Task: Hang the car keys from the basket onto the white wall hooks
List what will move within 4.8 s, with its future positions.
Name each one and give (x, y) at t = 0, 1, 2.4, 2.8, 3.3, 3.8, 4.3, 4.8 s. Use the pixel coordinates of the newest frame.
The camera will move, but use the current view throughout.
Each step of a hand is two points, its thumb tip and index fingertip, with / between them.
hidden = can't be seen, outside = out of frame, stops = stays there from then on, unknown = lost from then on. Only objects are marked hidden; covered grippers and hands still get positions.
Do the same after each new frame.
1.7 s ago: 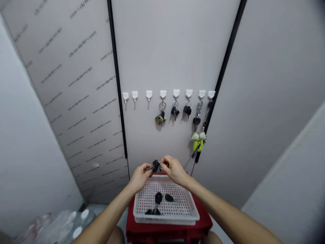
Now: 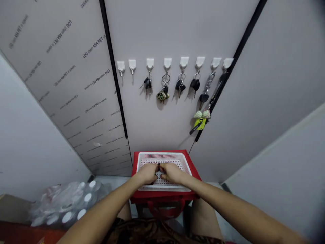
pair of black car keys: (158, 169) (158, 149) (135, 87) stops
single black-headed key: (153, 182) (153, 182) (150, 180) (151, 171) (128, 104) (119, 79) (123, 85) (123, 85)
left hand: (155, 176)/(158, 172) (157, 159)/(159, 150) (145, 161)/(149, 159) (148, 161)/(151, 158) (126, 108)/(128, 112) (117, 82)/(121, 85) (138, 122)/(138, 117) (171, 84)/(148, 56)
right hand: (164, 176)/(162, 173) (159, 147)/(160, 148) (152, 177)/(149, 172) (151, 169)/(151, 171) (128, 99)/(128, 100) (121, 78)/(118, 76) (140, 121)/(138, 118) (179, 89)/(203, 50)

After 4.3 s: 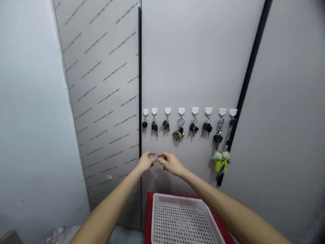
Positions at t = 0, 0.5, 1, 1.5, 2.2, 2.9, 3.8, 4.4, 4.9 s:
black key bunch on small ring: (166, 125) (166, 125) (166, 125) (166, 123) (165, 135) (191, 226) (191, 226) hidden hidden
pair of black car keys: (154, 127) (154, 127) (154, 127) (153, 125) (156, 110) hidden hidden hidden hidden
single black-headed key: (145, 125) (145, 125) (145, 125) (145, 122) (149, 105) (174, 212) stops
keys with round green-gold ornament: (179, 133) (179, 133) (179, 133) (179, 133) (179, 133) (179, 134) (180, 167) (182, 213) (182, 213)
black key bunch on ring: (193, 127) (193, 127) (193, 127) (193, 127) (193, 127) (195, 128) (191, 163) (207, 216) (207, 216)
black car keys: (207, 127) (207, 127) (207, 127) (207, 127) (207, 127) (207, 127) (207, 127) (207, 127) (214, 114)
keys with silver carabiner: (218, 134) (218, 134) (218, 134) (218, 134) (218, 134) (218, 134) (218, 134) (221, 129) (222, 122)
left hand: (156, 159)/(156, 155) (191, 137)/(172, 116) (153, 133)/(148, 127) (153, 125)/(151, 125) (156, 108)/(156, 110) (184, 144)/(178, 135) (187, 158)/(186, 166) (210, 140)/(202, 133) (210, 115)/(213, 119)
right hand: (160, 160)/(157, 156) (198, 141)/(212, 116) (165, 142)/(162, 136) (167, 126)/(169, 123) (168, 132)/(165, 132) (196, 134)/(198, 128) (194, 165)/(195, 173) (224, 132)/(226, 125) (228, 115)/(224, 118)

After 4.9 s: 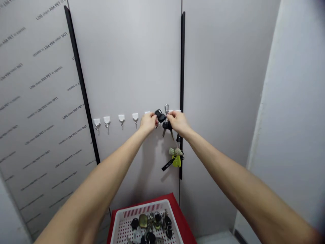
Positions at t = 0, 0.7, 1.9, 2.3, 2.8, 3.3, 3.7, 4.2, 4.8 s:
black car keys: (160, 116) (167, 121) (135, 241) hidden hidden hidden hidden hidden hidden
keys with silver carabiner: (167, 122) (156, 193) (168, 225) stops
lanyard keychain with neon tag: (176, 157) (176, 157) (163, 187) (141, 229) (126, 236) (126, 236) (126, 236) (136, 230) (145, 212)
left hand: (155, 118)/(158, 121) (158, 125)/(161, 128) (133, 243)/(137, 239) (133, 242)/(134, 238) (124, 181)/(127, 193) (130, 158)/(137, 180) (145, 213)/(143, 217) (143, 232)/(144, 214) (153, 184)/(157, 182)
right hand: (167, 116)/(166, 119) (157, 184)/(156, 188) (160, 162)/(163, 166) (150, 213)/(155, 217) (151, 174)/(153, 196) (153, 154)/(153, 174) (148, 200)/(154, 210) (163, 212)/(162, 215) (157, 170)/(157, 162)

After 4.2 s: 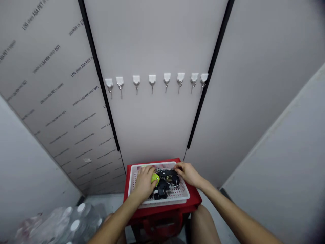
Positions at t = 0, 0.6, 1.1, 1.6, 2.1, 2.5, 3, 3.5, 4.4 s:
keys with silver carabiner: (175, 179) (175, 179) (175, 179) (175, 179) (175, 179) (175, 179) (171, 179) (167, 179) (162, 177)
lanyard keychain with neon tag: (155, 178) (172, 166) (191, 142) (202, 122) (198, 130) (194, 127) stops
left hand: (158, 181)/(158, 169) (172, 147)/(175, 146) (193, 120)/(197, 123) (204, 101)/(205, 107) (200, 112)/(198, 109) (165, 166)/(166, 164) (151, 181)/(152, 173) (152, 179)/(155, 175) (164, 169)/(163, 170)
right hand: (176, 169)/(174, 172) (179, 134)/(177, 128) (206, 98)/(209, 100) (208, 76)/(210, 81) (201, 93)/(202, 97) (186, 144)/(183, 137) (164, 181)/(164, 178) (164, 167)/(162, 170) (163, 172)/(159, 171)

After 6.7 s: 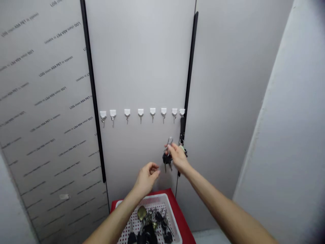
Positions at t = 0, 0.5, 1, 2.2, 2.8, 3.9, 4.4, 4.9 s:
keys with round green-gold ornament: (143, 213) (143, 213) (146, 218) (144, 179) (161, 129) (164, 130) stops
black car keys: hidden hidden hidden hidden hidden (149, 221) (150, 217) (151, 213)
keys with silver carabiner: (168, 155) (171, 132) stops
left hand: (159, 172)/(159, 169) (156, 183)/(157, 181) (144, 225)/(146, 214) (137, 175)/(137, 175) (149, 171)/(150, 169) (144, 237)/(144, 232) unknown
right hand: (167, 146)/(164, 148) (175, 127)/(171, 128) (158, 227)/(152, 217) (155, 171)/(155, 174) (165, 118)/(164, 118) (149, 212)/(147, 214) (155, 222)/(149, 225) outside

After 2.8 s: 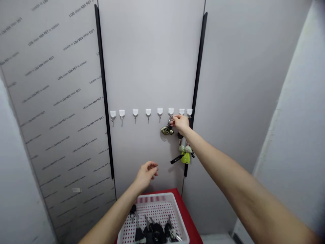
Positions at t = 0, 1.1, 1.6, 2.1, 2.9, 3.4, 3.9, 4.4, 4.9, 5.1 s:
black car keys: hidden (156, 218) (157, 214) (158, 211) (159, 146) (157, 128) stops
left hand: (156, 169)/(158, 167) (152, 233)/(151, 229) unknown
right hand: (172, 118)/(171, 118) (157, 210)/(154, 212) (164, 217)/(158, 220) (172, 241)/(162, 238) (162, 139)/(162, 140) (163, 126)/(161, 121) (155, 240)/(151, 228) (151, 230)/(150, 222) (153, 206)/(151, 206) (155, 198)/(154, 201)

